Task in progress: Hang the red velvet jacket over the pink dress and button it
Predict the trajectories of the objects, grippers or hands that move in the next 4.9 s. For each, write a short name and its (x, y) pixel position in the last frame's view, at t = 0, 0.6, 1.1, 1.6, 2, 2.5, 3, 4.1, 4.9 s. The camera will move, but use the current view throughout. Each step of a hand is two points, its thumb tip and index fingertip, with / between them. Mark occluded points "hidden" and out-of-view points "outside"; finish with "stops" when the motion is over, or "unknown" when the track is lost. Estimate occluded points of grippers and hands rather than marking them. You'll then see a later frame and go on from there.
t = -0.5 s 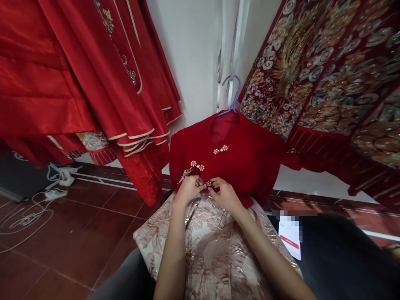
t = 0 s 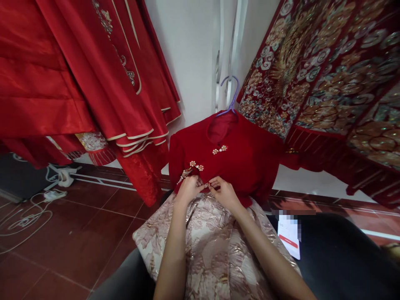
red velvet jacket: (226, 160) (226, 160) (226, 160) (230, 162) (234, 160) (239, 155) (232, 135) (242, 167) (242, 167)
pink brocade dress: (212, 246) (212, 246) (212, 246) (212, 246) (212, 246) (212, 246) (212, 246) (218, 218) (214, 224)
left hand: (207, 186)/(202, 187) (194, 165)/(197, 164) (198, 166)/(197, 167) (223, 151)/(221, 151) (225, 152)/(227, 154) (197, 142)/(203, 128) (177, 135)/(178, 128) (189, 124)/(193, 121) (178, 159)/(174, 160)
right hand: (211, 187)/(210, 184) (216, 196)/(216, 194) (213, 197)/(214, 195) (230, 202)/(229, 200) (234, 192)/(234, 191) (215, 152)/(223, 141) (268, 147)/(271, 131) (267, 151)/(267, 140) (291, 153)/(288, 151)

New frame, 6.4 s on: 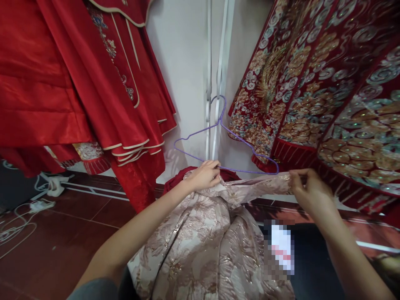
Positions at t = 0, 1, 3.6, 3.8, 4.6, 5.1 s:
red velvet jacket: (226, 176) (226, 176) (172, 174) (173, 167) (227, 162) (225, 153)
pink brocade dress: (205, 238) (204, 227) (204, 214) stops
left hand: (220, 177)/(220, 179) (168, 149)/(172, 149) (179, 165)/(176, 165) (180, 154)/(177, 154) (179, 147)/(177, 147) (170, 142)/(165, 138)
right hand: (292, 172)/(292, 175) (250, 143)/(246, 141) unknown

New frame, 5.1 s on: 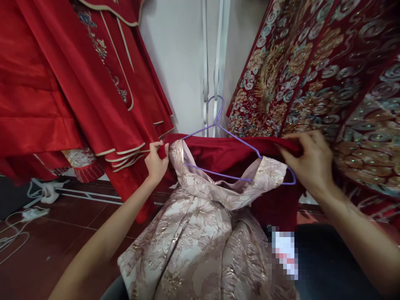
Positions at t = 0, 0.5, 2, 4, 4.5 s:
red velvet jacket: (226, 158) (221, 156) (221, 170) stops
left hand: (167, 146)/(161, 142) (183, 148)/(181, 147) (213, 168)/(210, 169) (214, 188)/(211, 183) (189, 182)/(185, 180)
right hand: (282, 146)/(282, 138) (250, 164)/(255, 162) (216, 167)/(213, 163) (198, 188)/(201, 189) (211, 189)/(204, 182)

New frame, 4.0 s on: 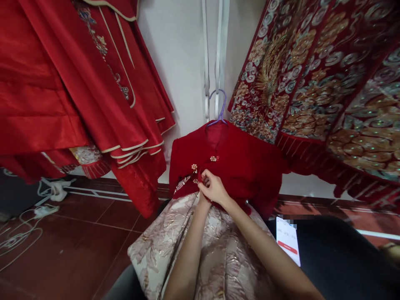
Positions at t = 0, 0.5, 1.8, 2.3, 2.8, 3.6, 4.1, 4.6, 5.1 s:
left hand: (217, 181)/(214, 176) (192, 176)/(188, 174) (193, 172)/(192, 169) (192, 173)/(193, 170) (191, 187)/(191, 184) (194, 185)/(192, 184) (192, 181)/(192, 180) (195, 187)/(193, 183) (194, 185)/(193, 182)
right hand: (201, 181)/(204, 182) (214, 182)/(207, 175) (198, 173)/(195, 172) (197, 170)/(195, 170) (216, 190)/(214, 188) (199, 192)/(200, 188) (197, 182)/(199, 184) stops

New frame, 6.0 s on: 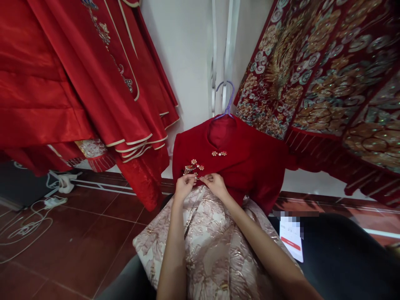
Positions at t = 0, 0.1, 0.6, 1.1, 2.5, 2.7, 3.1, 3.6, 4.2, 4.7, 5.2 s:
left hand: (196, 178)/(196, 176) (198, 179)/(197, 177) (200, 180)/(198, 177) (198, 181)/(198, 179) (199, 181)/(198, 178) (200, 181)/(198, 179) (201, 181)/(197, 180) (195, 168)/(199, 171) (199, 166)/(200, 164) (207, 162)/(211, 159) (222, 155)/(224, 156)
right hand: (200, 178)/(204, 179) (200, 177)/(204, 179) (201, 177)/(203, 179) (201, 178)/(204, 179) (205, 193)/(203, 179) (205, 193)/(203, 180) (206, 193)/(204, 180) (212, 197)/(213, 189) (212, 198)/(214, 191) (221, 204)/(221, 196) (243, 203)/(241, 197)

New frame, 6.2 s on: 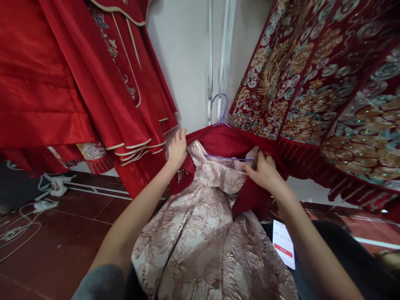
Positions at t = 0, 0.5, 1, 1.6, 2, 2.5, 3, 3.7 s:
red velvet jacket: (225, 146) (223, 151) (183, 176) stops
left hand: (181, 144)/(185, 132) (174, 147)/(177, 147) (182, 148)/(187, 138) (175, 152)/(173, 159) (210, 172)/(206, 174) (227, 170)/(225, 174) (226, 169)/(224, 174) (227, 164)/(224, 170)
right hand: (242, 162)/(257, 150) (254, 159)/(262, 150) (259, 155)/(260, 146) (276, 153)/(273, 152) (265, 181)/(264, 181) (280, 170)/(279, 167) (298, 172)/(293, 166) (249, 138)/(245, 135)

